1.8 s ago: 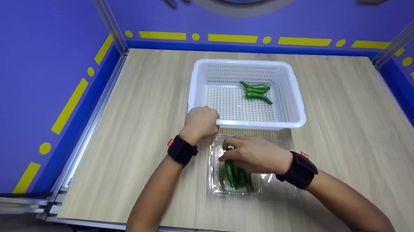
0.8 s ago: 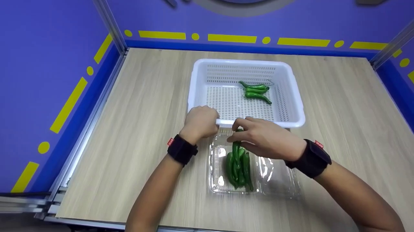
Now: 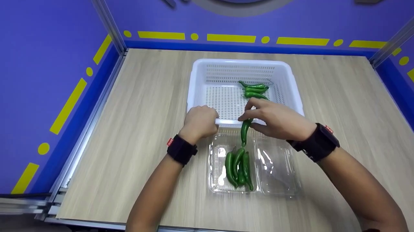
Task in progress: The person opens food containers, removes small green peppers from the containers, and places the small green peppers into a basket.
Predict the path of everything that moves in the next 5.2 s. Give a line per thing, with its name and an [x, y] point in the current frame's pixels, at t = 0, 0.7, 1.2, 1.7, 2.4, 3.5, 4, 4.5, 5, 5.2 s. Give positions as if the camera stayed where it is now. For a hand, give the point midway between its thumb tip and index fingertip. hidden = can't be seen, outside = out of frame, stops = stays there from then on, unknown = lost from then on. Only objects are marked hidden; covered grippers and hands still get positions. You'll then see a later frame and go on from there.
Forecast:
small green pepper: [245, 131] [249, 107] [251, 92] [253, 93] [253, 98] [253, 99] [258, 99] stops
right hand: [247, 127] [252, 107] [255, 98] [261, 97] [261, 103] [263, 104] [263, 97] [260, 87] [259, 86] [260, 90]

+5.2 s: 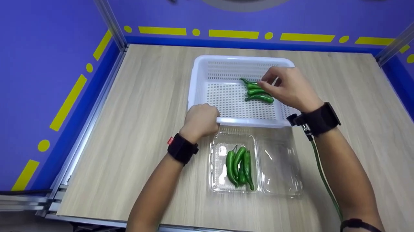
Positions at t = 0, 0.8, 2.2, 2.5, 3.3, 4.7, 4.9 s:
right hand: [262, 88] [258, 123] [246, 149] [245, 151] [237, 162] [234, 157] [237, 154]

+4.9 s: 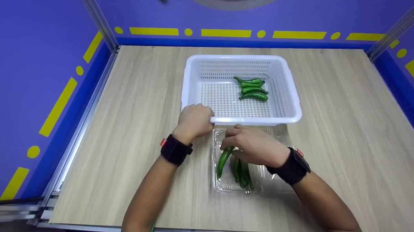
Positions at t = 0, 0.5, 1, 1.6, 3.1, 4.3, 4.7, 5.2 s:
small green pepper: [223, 159] [229, 151] [235, 132] [247, 109] [253, 87] [252, 96] stops
right hand: [231, 154] [236, 147] [244, 131] [256, 113] [266, 92] [269, 98] [266, 101] [265, 99]

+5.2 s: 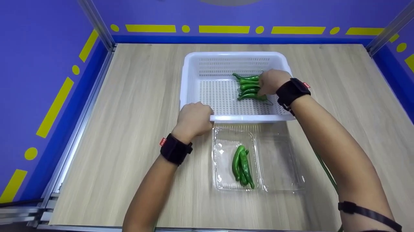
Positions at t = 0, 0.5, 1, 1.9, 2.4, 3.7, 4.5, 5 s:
right hand: [265, 96] [263, 91] [260, 83] [248, 108] [240, 136] [244, 150] stops

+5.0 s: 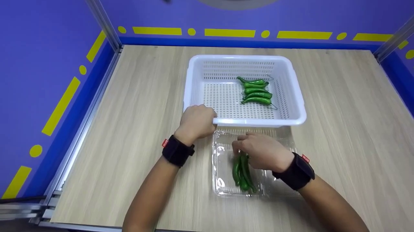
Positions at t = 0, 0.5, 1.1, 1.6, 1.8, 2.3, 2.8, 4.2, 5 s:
small green pepper: [246, 171] [245, 173] [239, 171] [237, 159] [237, 157] [235, 150] [236, 146] [243, 118] [251, 100]
right hand: [247, 156] [245, 162] [248, 160] [248, 153] [248, 151] [248, 147] [249, 144] [256, 120] [264, 105]

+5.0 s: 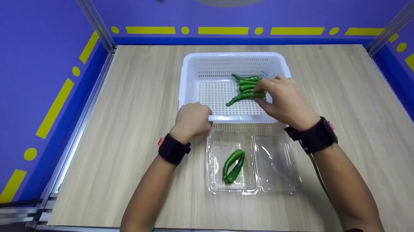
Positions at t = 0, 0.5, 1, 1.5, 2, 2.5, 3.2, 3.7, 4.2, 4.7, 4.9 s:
small green pepper: [245, 96] [246, 88] [247, 86] [248, 92] [248, 96] [248, 99] [251, 101] stops
right hand: [258, 100] [259, 91] [261, 88] [263, 92] [262, 97] [264, 97] [266, 101] [263, 102] [264, 91] [260, 90] [260, 89]

